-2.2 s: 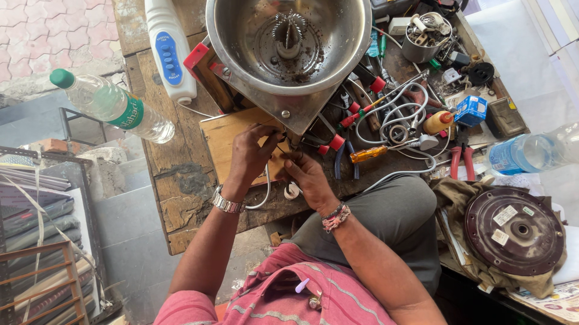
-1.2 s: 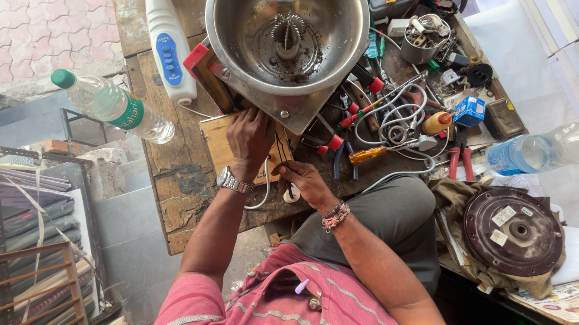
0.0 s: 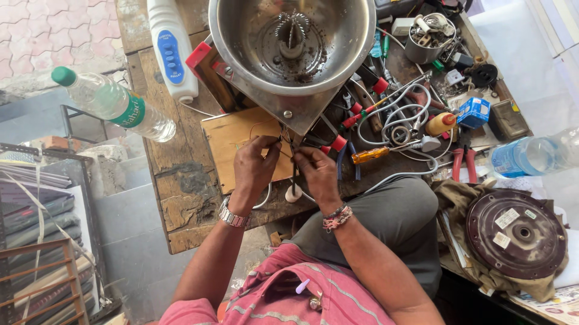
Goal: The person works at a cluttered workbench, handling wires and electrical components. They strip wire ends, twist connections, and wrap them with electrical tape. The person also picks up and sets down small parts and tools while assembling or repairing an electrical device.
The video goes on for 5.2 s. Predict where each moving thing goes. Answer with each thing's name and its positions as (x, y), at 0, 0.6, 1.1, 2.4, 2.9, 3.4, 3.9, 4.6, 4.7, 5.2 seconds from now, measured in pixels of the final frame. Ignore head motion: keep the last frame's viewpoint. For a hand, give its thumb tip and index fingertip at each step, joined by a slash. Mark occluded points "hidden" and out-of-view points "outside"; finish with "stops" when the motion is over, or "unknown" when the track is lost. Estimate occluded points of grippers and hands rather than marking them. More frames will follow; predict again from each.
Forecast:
roll of black electrical tape: (400, 135) (400, 135) (400, 135) (400, 135) (405, 135) (323, 182) (310, 194) (301, 193) (307, 202) (286, 190)
left hand: (278, 143)/(275, 139) (283, 142)/(283, 136) (282, 142)/(278, 137) (265, 145)/(261, 132) (337, 208)/(329, 207) (330, 202)/(327, 183) (299, 216)/(304, 202) (306, 211)/(300, 204) (308, 219)/(298, 215) (301, 197)/(299, 175)
right hand: (297, 157)/(296, 151) (307, 154)/(309, 144) (295, 156)/(293, 151) (314, 159)/(313, 152) (400, 143)/(404, 138) (339, 196)/(334, 188) (327, 192)/(321, 181) (350, 183)/(343, 180) (353, 183)/(345, 180) (362, 190)/(356, 184)

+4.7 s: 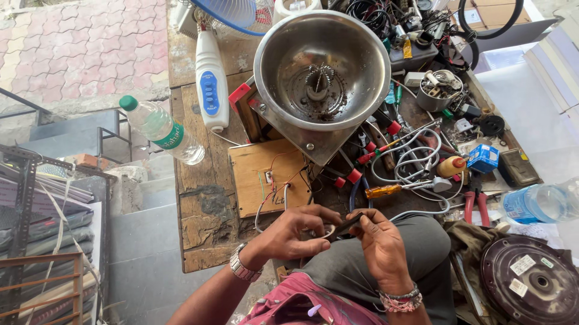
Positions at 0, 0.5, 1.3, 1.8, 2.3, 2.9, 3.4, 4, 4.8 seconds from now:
roll of black electrical tape: (324, 229) (303, 217) hidden hidden hidden hidden (265, 192) (245, 194) (245, 194)
white cylindrical capacitor with black leads: (305, 222) (305, 222) (305, 222) (305, 222) (305, 222) (305, 222) (305, 222) (305, 222) (291, 225)
strip of black electrical tape: (347, 224) (344, 221) hidden hidden hidden hidden hidden (351, 207) (337, 198)
left hand: (325, 245)/(315, 241) (319, 224)/(318, 205) (340, 241)/(336, 237) (333, 233)/(331, 230) (247, 178)/(245, 173) (258, 187)/(257, 180) (274, 183)/(274, 173) (301, 182)/(291, 162) (300, 178)/(284, 170)
right hand: (367, 217)/(359, 213) (375, 223)/(370, 218) (336, 241)/(337, 222) (334, 240)/(336, 232) (309, 279)/(312, 272) (315, 250)/(316, 223) (320, 237)/(328, 209) (343, 219)/(351, 198) (329, 216)/(337, 189)

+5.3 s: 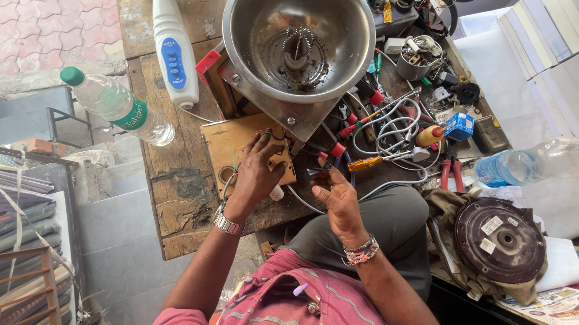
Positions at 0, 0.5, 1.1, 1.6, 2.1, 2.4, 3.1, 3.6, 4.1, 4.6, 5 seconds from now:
strip of black electrical tape: (318, 170) (294, 159) (283, 147) (282, 142) (278, 146) (283, 148) (285, 149) (272, 144) (269, 149) (272, 148) (274, 147)
left hand: (283, 164)/(279, 148) (269, 147)/(266, 142) (270, 151)/(261, 137) (269, 150)/(266, 136) (270, 152)/(265, 141) (271, 154)/(270, 141) (276, 158)/(277, 142) (273, 158)/(270, 150) (267, 155)/(269, 149) (269, 163)/(273, 142) (270, 160)/(270, 145)
right hand: (315, 191)/(319, 161) (294, 193)/(300, 155) (280, 184)/(290, 144) (278, 179)/(289, 141) (275, 183)/(285, 142) (283, 182)/(291, 145) (291, 160)/(288, 155) (277, 146)/(275, 149) (275, 144)/(276, 145) (277, 150)/(278, 152) (280, 143)/(280, 149)

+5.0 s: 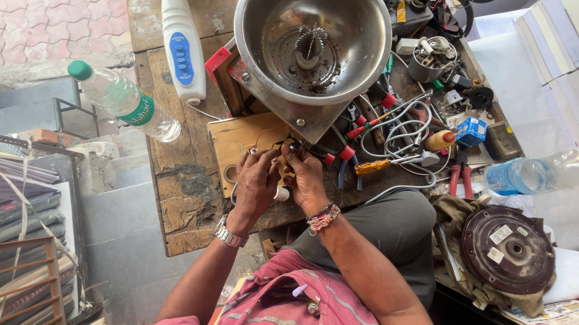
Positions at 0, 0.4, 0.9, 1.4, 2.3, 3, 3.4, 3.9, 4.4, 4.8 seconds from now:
left hand: (277, 166)/(278, 150) (271, 163)/(276, 152) (272, 166)/(280, 149) (275, 164)/(276, 155) (274, 166)/(273, 160) (276, 166)/(277, 150) (278, 170)/(284, 156) (277, 171)/(283, 155) (273, 164)/(276, 152) (275, 171)/(282, 154)
right hand: (288, 148)/(288, 153) (291, 152)/(290, 156) (300, 155)/(296, 163) (288, 148)/(286, 152) (290, 148)/(284, 153) (293, 159)/(293, 160) (292, 155)/(292, 152) (293, 159)/(288, 161) (288, 151)/(285, 150) (286, 152)/(285, 157)

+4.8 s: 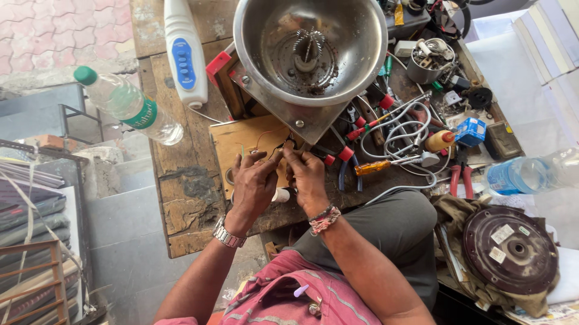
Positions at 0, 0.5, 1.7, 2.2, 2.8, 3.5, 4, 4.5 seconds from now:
white cylindrical capacitor with black leads: (280, 195) (279, 195) (282, 193) (279, 195) (283, 192) (281, 192) (281, 188) (293, 195)
thin red and black wires: (283, 145) (284, 146) (285, 144) (285, 144) (286, 145) (285, 145) (288, 145) (297, 153)
left hand: (274, 171)/(281, 153) (272, 166)/(280, 152) (276, 167)/(282, 152) (272, 161)/(281, 149) (277, 168)/(286, 150) (275, 163)/(279, 151) (273, 163)/(281, 152) (247, 175)/(240, 159)
right hand: (285, 152)/(285, 157) (284, 152)/(282, 155) (285, 151)/(284, 156) (287, 149)/(283, 153) (292, 151)/(288, 153) (293, 146)/(286, 149) (295, 144)/(296, 153) (319, 173)/(316, 173)

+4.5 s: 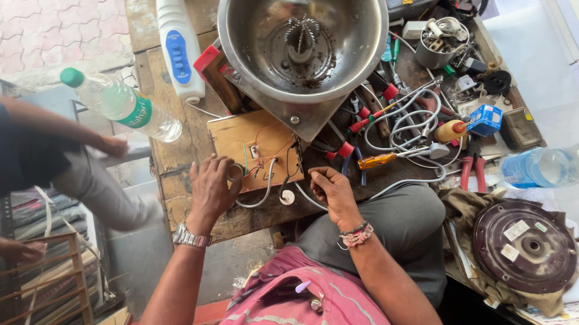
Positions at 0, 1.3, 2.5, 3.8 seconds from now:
roll of black electrical tape: (234, 172) (304, 213) (296, 203) (274, 230)
left hand: (239, 177)/(231, 161) (295, 234)/(304, 221) (288, 224)/(288, 215) (291, 249)/(297, 219)
right hand: (314, 174)/(310, 174) (316, 219)/(311, 199) (312, 214)/(312, 214) (337, 203)/(328, 203)

